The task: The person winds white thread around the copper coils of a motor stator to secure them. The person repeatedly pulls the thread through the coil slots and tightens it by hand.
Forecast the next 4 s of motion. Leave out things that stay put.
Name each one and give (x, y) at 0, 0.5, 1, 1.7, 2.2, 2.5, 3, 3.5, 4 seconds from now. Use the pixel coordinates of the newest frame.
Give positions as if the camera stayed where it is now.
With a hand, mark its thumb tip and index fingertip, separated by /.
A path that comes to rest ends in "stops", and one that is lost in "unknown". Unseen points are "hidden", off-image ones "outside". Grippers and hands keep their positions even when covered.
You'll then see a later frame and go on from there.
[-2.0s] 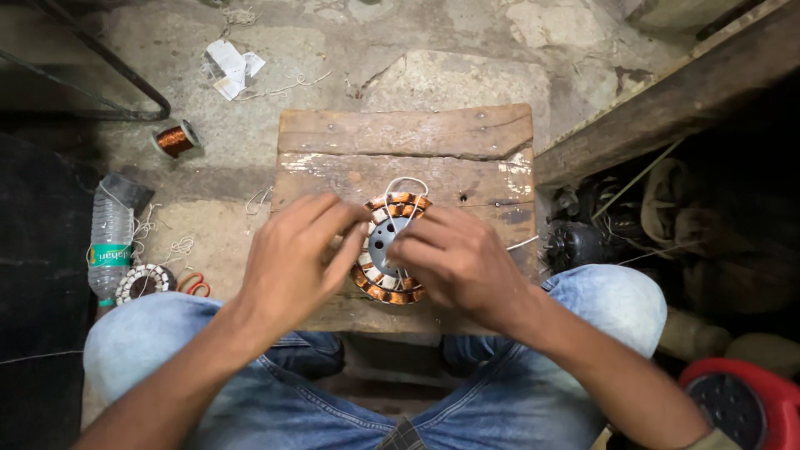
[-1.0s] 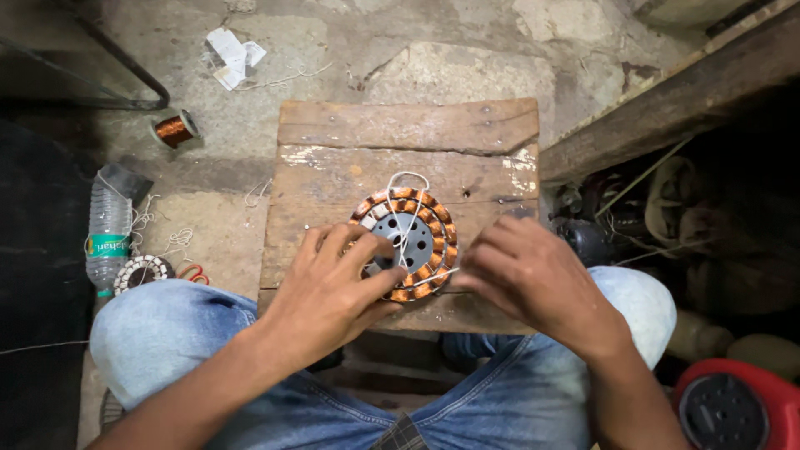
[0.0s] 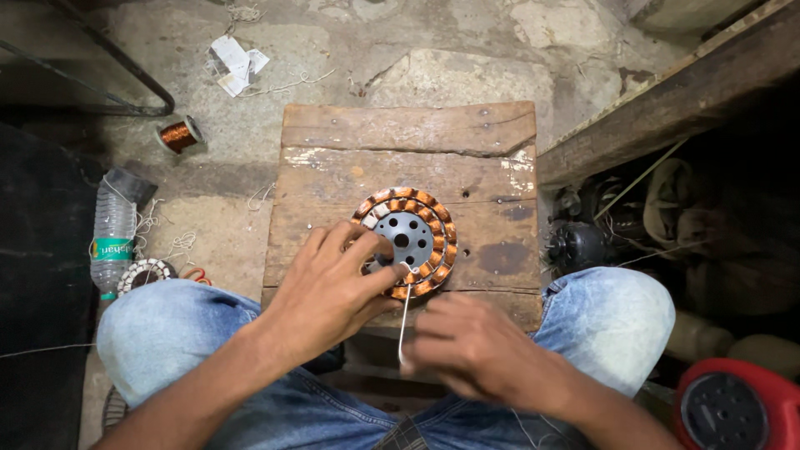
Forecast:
white thread: (402, 337) (391, 309) (387, 314) (443, 135) (413, 100) (426, 79) (338, 218) (422, 153) (369, 95)
motor stator with copper coils and grey hub: (402, 243) (397, 227) stops
left hand: (394, 307)/(400, 272) (369, 283)/(386, 253) (375, 311)/(398, 281) (401, 143)/(407, 150) (289, 67)/(295, 69) (200, 57)/(203, 71) (330, 165)/(347, 174) (360, 201)/(362, 143) (59, 42)/outside
right hand: (411, 369)/(422, 355) (385, 385)/(394, 393) (391, 402)/(402, 406) (496, 122)/(488, 132) (543, 130)/(539, 130) (650, 73)/(637, 83) (493, 178)/(500, 168) (464, 237)/(466, 210) (610, 95)/(614, 96)

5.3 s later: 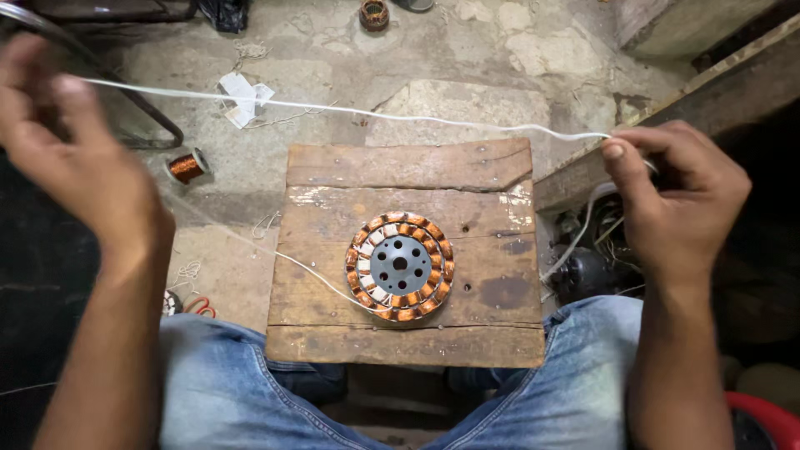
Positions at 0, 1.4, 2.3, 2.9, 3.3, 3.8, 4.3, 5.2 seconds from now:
white thread: (362, 112) (462, 209) (419, 290) (417, 303) (385, 191) (339, 174) (412, 250) (470, 324)
left hand: (86, 75)/(61, 35) (242, 141)/(243, 133) (395, 291)/(400, 274) (403, 329)/(408, 284) (262, 182)/(232, 138) (153, 132)/(166, 136) (370, 257)/(379, 252) (430, 375)/(415, 344)
right hand: (591, 144)/(597, 143) (546, 181)/(552, 177) (440, 299)/(444, 281) (441, 306)/(445, 290) (503, 218)/(506, 213) (506, 214)/(512, 202) (459, 260)/(458, 243) (498, 233)/(500, 216)

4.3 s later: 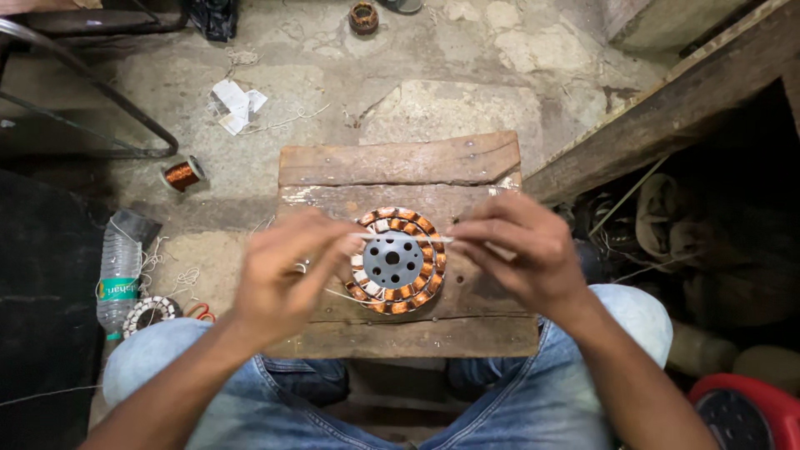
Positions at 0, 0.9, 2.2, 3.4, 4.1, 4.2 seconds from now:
white thread: (406, 238) (464, 307) (433, 256) (424, 261) (395, 293) (369, 337)
left hand: (364, 245)/(374, 240) (426, 357)/(410, 326) (394, 278)/(384, 268) (364, 306)/(359, 292) (389, 318)/(396, 297) (394, 351)/(405, 312)
right hand: (453, 246)/(450, 229) (490, 219)/(492, 202) (447, 262)/(450, 250) (415, 263)/(415, 253) (392, 337)/(387, 326) (374, 412)/(346, 393)

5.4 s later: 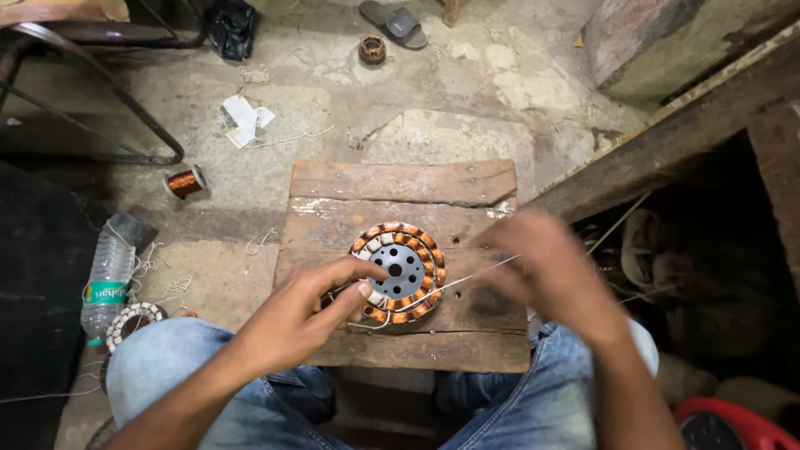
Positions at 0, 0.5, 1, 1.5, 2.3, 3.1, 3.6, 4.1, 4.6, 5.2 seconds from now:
white thread: (469, 278) (524, 232) (470, 280) (432, 297) (499, 251) (513, 244) (517, 237) (441, 294) (452, 282) (462, 275)
right hand: (492, 266)/(499, 237) (630, 168)/(640, 173) (510, 262)/(510, 259) (470, 298)/(467, 277) (562, 215)/(562, 219) (586, 189)/(614, 165) (614, 182)/(610, 190) (484, 290)/(483, 276) (474, 298)/(474, 272) (486, 273)/(488, 249)

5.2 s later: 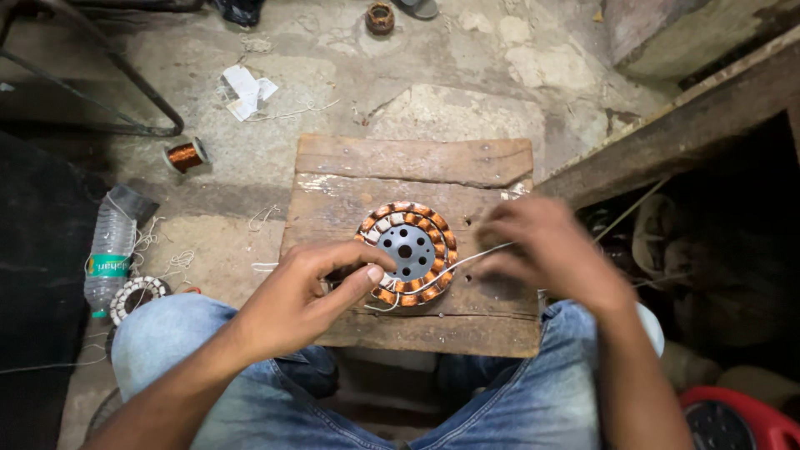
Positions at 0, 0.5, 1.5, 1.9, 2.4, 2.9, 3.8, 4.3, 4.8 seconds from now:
white thread: (469, 259) (522, 268) (490, 250) (427, 292) (453, 263) (325, 327) (299, 273) (442, 275) (375, 280)
left hand: (375, 274)/(388, 266) (379, 275)/(391, 266) (332, 293)/(360, 288) (312, 302)/(350, 268) (294, 314)/(324, 275) (76, 416)/(117, 413) outside/(5, 199) (89, 201)/(108, 184) (81, 220)/(98, 190)
right hand: (494, 257)/(497, 233) (644, 175)/(662, 154) (560, 200)/(568, 186) (480, 299)/(486, 284) (586, 193)/(608, 167) (393, 309)/(382, 284) (449, 287)/(468, 263) (638, 171)/(657, 154) (556, 233)/(553, 224)

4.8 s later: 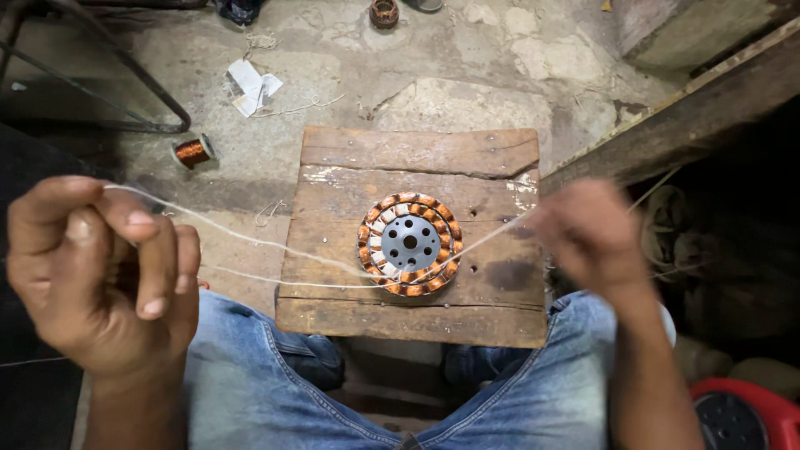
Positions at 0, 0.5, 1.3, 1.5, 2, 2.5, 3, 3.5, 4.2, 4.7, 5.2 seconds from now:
white thread: (375, 276) (350, 284) (378, 262) (362, 234) (375, 246) (407, 284) (446, 286) (471, 261) (443, 302) (415, 292) (408, 280)
left hand: (82, 226)/(98, 196) (271, 354)/(312, 317) (350, 222)/(359, 212) (375, 294)/(379, 280) (377, 304)/(393, 276) (378, 306)/(394, 272) (398, 308)/(403, 270) (401, 302)/(401, 265) (401, 307)/(404, 266) (398, 301)/(402, 263) (389, 291)/(397, 263)
right hand: (556, 224)/(553, 214) (419, 307)/(417, 285) (395, 267)/(408, 263) (401, 262)/(408, 256) (399, 257)/(404, 249) (426, 258)/(443, 235) (484, 297)/(489, 282) (497, 265)/(510, 231) (441, 318)/(465, 296) (421, 354)/(435, 348) (428, 317)/(423, 336)

